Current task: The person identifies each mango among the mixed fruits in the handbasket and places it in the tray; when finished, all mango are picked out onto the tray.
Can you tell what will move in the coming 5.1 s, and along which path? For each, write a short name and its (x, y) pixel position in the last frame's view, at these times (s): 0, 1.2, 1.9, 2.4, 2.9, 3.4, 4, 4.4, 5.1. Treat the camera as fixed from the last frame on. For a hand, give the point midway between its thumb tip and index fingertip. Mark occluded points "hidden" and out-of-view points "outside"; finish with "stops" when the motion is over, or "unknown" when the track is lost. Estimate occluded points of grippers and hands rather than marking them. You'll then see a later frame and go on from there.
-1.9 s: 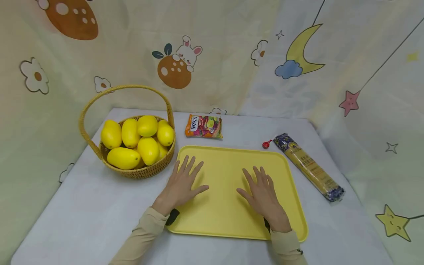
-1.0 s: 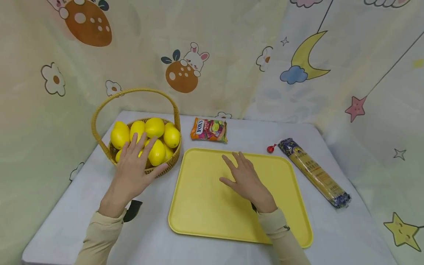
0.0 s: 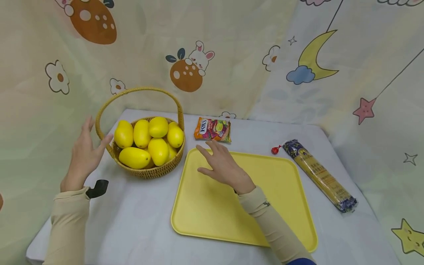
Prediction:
yellow mango: (158, 127) (158, 127) (158, 127) (158, 127) (157, 127) (157, 128) (156, 125) (166, 126) (195, 145)
left hand: (99, 125) (107, 124) stops
right hand: (199, 159) (193, 163) (165, 136) (158, 130) (155, 129) (154, 131) (154, 131) (166, 134) (194, 153)

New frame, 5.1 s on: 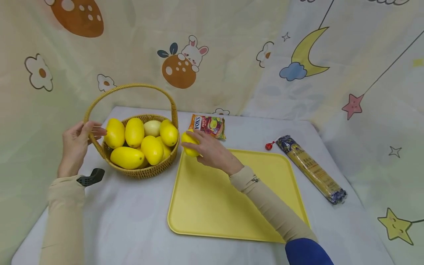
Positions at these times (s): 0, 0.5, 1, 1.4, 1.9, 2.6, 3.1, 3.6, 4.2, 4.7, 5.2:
yellow mango: (191, 144) (191, 155) (190, 158) stops
yellow mango: (152, 150) (152, 150) (152, 150) (152, 150) (152, 150) (152, 150) (151, 152) (151, 149) (162, 145) (192, 142) (210, 147)
right hand: (190, 151) (191, 159) (188, 162) (192, 154) (181, 145) (153, 148) (150, 149) (151, 152) (164, 145) (194, 146) (211, 151)

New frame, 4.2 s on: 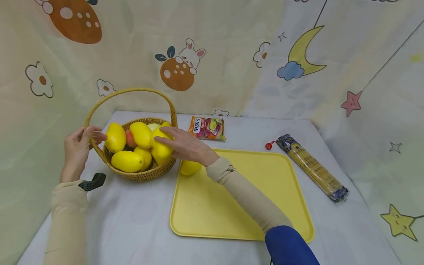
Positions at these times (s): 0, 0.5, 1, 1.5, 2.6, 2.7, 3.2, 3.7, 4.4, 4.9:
yellow mango: (162, 147) (191, 143) (210, 148) (212, 158) (213, 164) stops
right hand: (164, 147) (194, 147) (211, 152) (213, 161) (216, 153) (214, 152) (185, 155) (154, 157) (128, 166) (125, 167)

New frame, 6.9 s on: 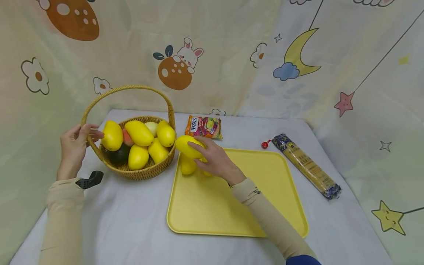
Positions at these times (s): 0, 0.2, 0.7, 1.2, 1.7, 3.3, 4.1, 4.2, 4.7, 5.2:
yellow mango: (191, 146) (201, 147) (222, 148) (230, 151) (228, 159) stops
right hand: (192, 152) (203, 152) (223, 153) (231, 155) (228, 162) (196, 148) (165, 136) (165, 135) (160, 135) (161, 136)

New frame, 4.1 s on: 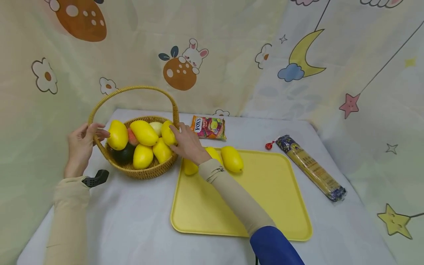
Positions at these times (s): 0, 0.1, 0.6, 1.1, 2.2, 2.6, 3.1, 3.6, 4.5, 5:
yellow mango: (170, 133) (169, 133) (170, 133) (169, 134) (186, 138) (209, 138) (236, 144) (253, 152) (250, 160) (251, 162)
right hand: (170, 135) (169, 135) (165, 135) (166, 136) (184, 142) (208, 143) (237, 148) (253, 155) (249, 163) (250, 163)

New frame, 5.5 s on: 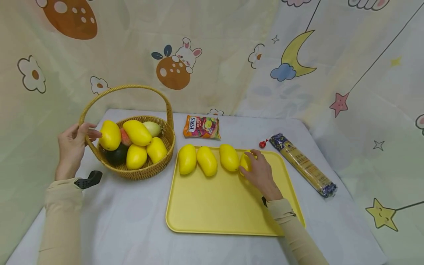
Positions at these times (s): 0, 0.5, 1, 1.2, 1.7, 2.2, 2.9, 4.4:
yellow mango: (137, 132) (137, 132) (137, 132) (137, 132) (137, 132) (137, 132) (135, 132) (147, 132)
right hand: (244, 160) (222, 149) (192, 142) (179, 141) (155, 133) (139, 137) (135, 134) (148, 134)

